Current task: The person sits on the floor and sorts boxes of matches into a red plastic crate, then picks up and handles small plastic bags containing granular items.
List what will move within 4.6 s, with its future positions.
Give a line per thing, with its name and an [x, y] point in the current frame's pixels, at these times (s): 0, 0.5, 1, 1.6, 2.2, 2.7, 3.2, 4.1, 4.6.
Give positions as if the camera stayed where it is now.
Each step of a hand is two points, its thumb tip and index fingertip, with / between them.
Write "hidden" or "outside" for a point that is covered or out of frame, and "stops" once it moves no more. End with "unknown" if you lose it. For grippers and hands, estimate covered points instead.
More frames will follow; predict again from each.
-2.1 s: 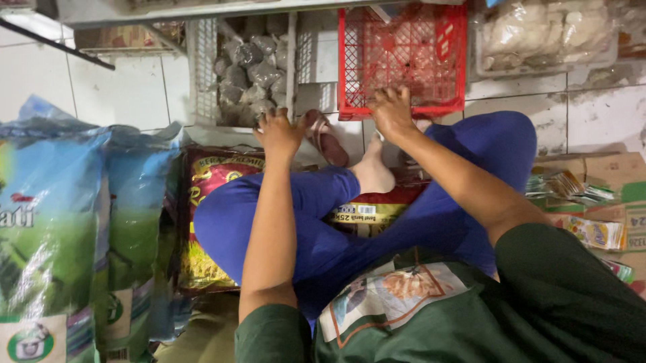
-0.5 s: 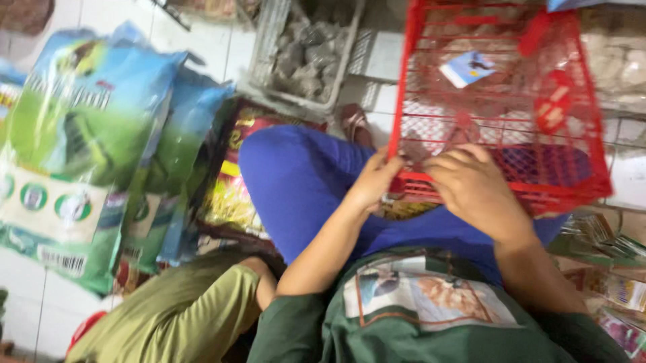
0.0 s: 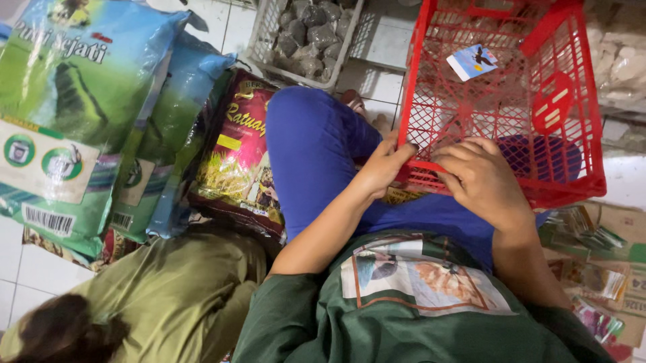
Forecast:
red plastic crate: [499, 106] [497, 111] [505, 118] [497, 142] [493, 147] [503, 132] [512, 78] [518, 89] [524, 79]
left hand: [412, 149]/[420, 137] [416, 144]/[423, 125] [414, 141]/[425, 130] [390, 171]/[391, 126] [374, 170]/[376, 131] [362, 182]/[363, 132] [356, 163]/[343, 113] [368, 167]/[358, 115] [374, 166]/[364, 116]
right hand: [443, 175]/[436, 163] [440, 182]/[436, 164] [589, 167]/[605, 136] [617, 163]/[608, 124] [600, 176]/[604, 138] [628, 180]/[628, 135] [620, 167]/[643, 117] unknown

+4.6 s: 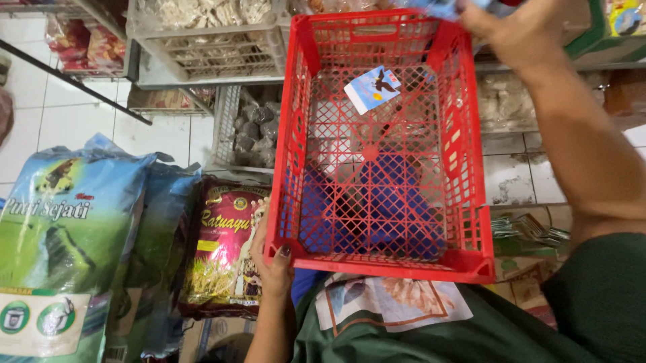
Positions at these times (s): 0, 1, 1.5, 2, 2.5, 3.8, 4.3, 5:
red plastic crate: [376, 149] [373, 142] [362, 152] [382, 137] [389, 145] [369, 135] [335, 130] [377, 120]
blue box of red-capped tubes: [449, 6] [327, 81] [312, 92] [358, 53] [368, 61] [277, 58] [232, 57] [310, 22]
blue box of red-capped tubes: hidden hidden outside outside outside [340, 64] [303, 80] [328, 82]
left hand: [285, 247]/[274, 206] [281, 250]/[270, 208] [279, 261]/[257, 212] [263, 260]/[248, 202] [267, 253]/[255, 200] [284, 257]/[250, 202] [295, 246]/[252, 189] [293, 245]/[256, 205]
right hand: [452, 23]/[468, 2] [446, 81]/[436, 54] [484, 135]/[456, 109] [517, 124]/[484, 100] [514, 7]/outside [352, 77]/[361, 28] [310, 118]/[330, 58] [374, 73]/[380, 3]

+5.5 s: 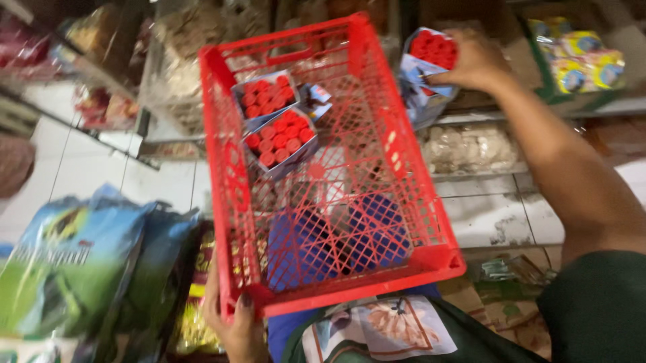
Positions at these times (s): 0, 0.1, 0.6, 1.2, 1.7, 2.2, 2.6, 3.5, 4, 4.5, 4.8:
red plastic crate: [323, 166] [323, 162] [303, 182] [323, 174] [305, 178] [305, 181] [327, 181] [320, 177] [316, 182] [309, 181] [308, 173]
blue box of red-capped tubes: [266, 99] [263, 99] [222, 124] [258, 100] [253, 109] [231, 125] [253, 121] [261, 108] [240, 129] [232, 128] [234, 122]
blue box of red-capped tubes: [283, 141] [275, 141] [209, 176] [267, 143] [263, 151] [229, 169] [252, 161] [273, 151] [245, 182] [229, 184] [229, 173]
blue box of red-capped tubes: [428, 61] [433, 51] [332, 168] [300, 184] [287, 188] [277, 194] [296, 189] [296, 190] [289, 202] [285, 201] [286, 194]
blue box of red-capped tubes: [426, 103] [426, 103] [426, 103] [426, 103] [419, 78] [395, 123] [309, 250] [303, 244] [301, 253] [301, 251] [301, 244]
blue box of red-capped tubes: hidden hidden hidden hidden hidden hidden [396, 111] [416, 101] [422, 76] [428, 47] [433, 28]
left hand: [245, 293]/[218, 251] [250, 291]/[221, 252] [259, 300]/[221, 255] [260, 300]/[228, 263] [231, 300]/[206, 256] [252, 302]/[219, 257] [277, 298]/[242, 255] [246, 302]/[216, 266] [264, 308]/[229, 261] [278, 302]/[237, 260] [282, 294]/[239, 256]
right hand: [432, 83]/[446, 34] [435, 72]/[453, 36] [361, 192]/[317, 137] [391, 97]/[398, 76] [420, 104]/[436, 63] [418, 175]/[395, 118] [345, 260]/[294, 239] [421, 128]/[422, 90] [410, 111]/[403, 62] [430, 84]/[427, 22] [400, 93]/[387, 33]

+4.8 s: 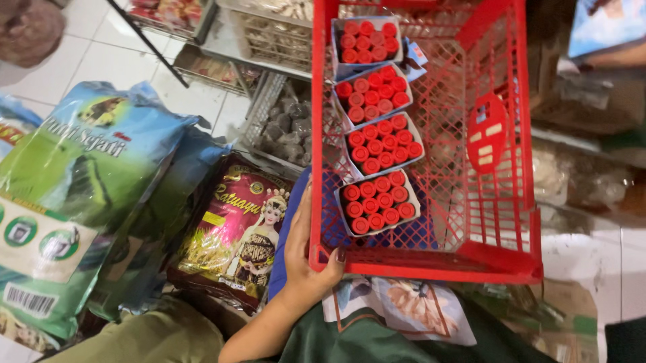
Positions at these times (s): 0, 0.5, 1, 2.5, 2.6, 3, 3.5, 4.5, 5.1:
red plastic crate: [422, 131] [428, 131] [404, 125] [422, 120] [422, 119] [438, 111] [430, 112] [307, 166] [145, 226]
blue box of red-capped tubes: [367, 43] [387, 40] [383, 25] [382, 28] [383, 24] [384, 30] [372, 24] [198, 103] outside
blue box of red-capped tubes: [373, 95] [387, 91] [380, 78] [383, 77] [385, 74] [389, 80] [379, 77] [231, 145] [61, 228]
blue box of red-capped tubes: [384, 146] [395, 142] [385, 131] [391, 127] [394, 126] [400, 130] [392, 126] [269, 188] [124, 257]
blue box of red-capped tubes: [378, 204] [386, 198] [382, 188] [389, 182] [390, 180] [397, 187] [388, 185] [286, 250] [161, 320]
blue box of red-capped tubes: [604, 25] [434, 69] [451, 46] [447, 49] [449, 45] [451, 49] [443, 43] [289, 96] [103, 162]
blue box of red-capped tubes: hidden hidden [511, 91] hidden hidden [459, 133] [461, 124] [342, 170] [196, 213]
left hand: [343, 247]/[309, 193] [342, 243]/[318, 190] [316, 231]/[287, 184] [340, 228]/[309, 179] [343, 227]/[313, 176] [359, 229]/[328, 172] [354, 226]/[324, 169] [242, 324]/[184, 269] outside
right hand: [529, 85]/[543, 13] [432, 107]/[427, 21] [513, 94]/[525, 51] unknown

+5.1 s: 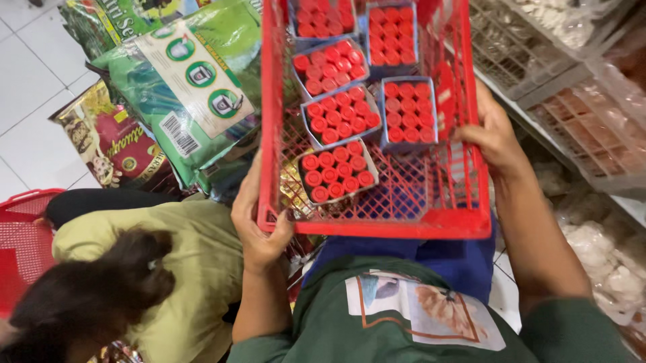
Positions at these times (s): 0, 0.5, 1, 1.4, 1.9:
red plastic crate: [371, 101] [317, 85] [310, 103] [293, 98] [286, 83]
blue box of red-capped tubes: [323, 17] [242, 20] [229, 36] [214, 44] [210, 55]
blue box of red-capped tubes: [330, 69] [268, 66] [260, 79] [246, 82] [237, 60]
blue box of red-capped tubes: [342, 115] [298, 108] [296, 120] [283, 119] [266, 90]
blue box of red-capped tubes: [337, 172] [316, 160] [317, 169] [307, 166] [285, 135]
blue box of red-capped tubes: [391, 37] [306, 19] [293, 25] [276, 31] hidden
blue box of red-capped tubes: [409, 114] [349, 84] [345, 87] [330, 87] [317, 67]
left hand: [289, 214]/[263, 157] [303, 209]/[264, 173] [297, 240]/[270, 204] [294, 232]/[265, 209] [282, 217]/[249, 198]
right hand: [458, 139]/[454, 70] [398, 89]/[385, 47] [390, 86]/[374, 37] [372, 81]/[358, 36] [353, 57]/[345, 20]

